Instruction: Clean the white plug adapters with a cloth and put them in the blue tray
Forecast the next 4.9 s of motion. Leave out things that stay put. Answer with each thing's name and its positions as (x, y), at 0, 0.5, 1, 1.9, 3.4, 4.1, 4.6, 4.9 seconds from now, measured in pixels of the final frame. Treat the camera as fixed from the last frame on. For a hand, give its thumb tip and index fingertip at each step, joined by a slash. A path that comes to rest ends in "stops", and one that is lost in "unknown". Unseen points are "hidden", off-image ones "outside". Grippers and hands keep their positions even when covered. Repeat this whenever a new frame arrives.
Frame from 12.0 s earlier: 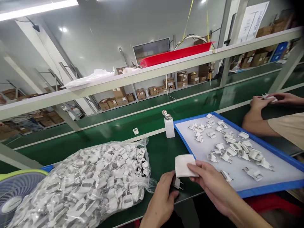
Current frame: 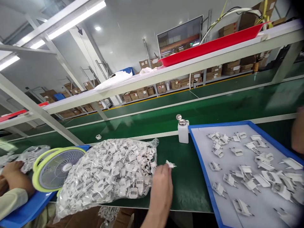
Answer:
white folded cloth: hidden hidden hidden (182, 122) (182, 196) (182, 195) (180, 196) (187, 198)
white plug adapter: (170, 165) (178, 185) (180, 188) (180, 190) (176, 190) (175, 191) (175, 198) (181, 206)
left hand: (166, 169)/(170, 168) (177, 193)/(183, 189) (180, 192)/(180, 182) (177, 197)/(180, 183) (176, 194)/(178, 183) (175, 195)/(179, 189) (176, 206)/(180, 200) (177, 215)/(180, 202)

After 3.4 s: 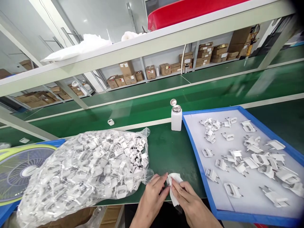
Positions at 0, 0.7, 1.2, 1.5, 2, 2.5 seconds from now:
white folded cloth: (175, 187) (175, 185) (174, 188) (182, 191) (182, 196) (195, 182)
white plug adapter: (169, 181) (168, 181) (168, 190) (175, 199) (169, 191) (175, 187)
left hand: (168, 185)/(170, 174) (167, 186)/(171, 179) (169, 198)/(173, 192) (170, 209)/(174, 195) (166, 200)/(166, 186) (179, 191)/(179, 189)
right hand: (186, 200)/(170, 182) (181, 198)/(167, 182) (181, 196)/(166, 182) (180, 187)/(176, 190) (182, 198)/(179, 194) (196, 189)/(190, 185)

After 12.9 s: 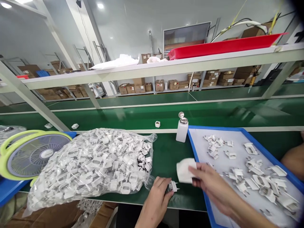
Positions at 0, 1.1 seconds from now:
white folded cloth: (186, 170) (185, 193)
right hand: (188, 163)/(184, 168) (184, 202)/(185, 184)

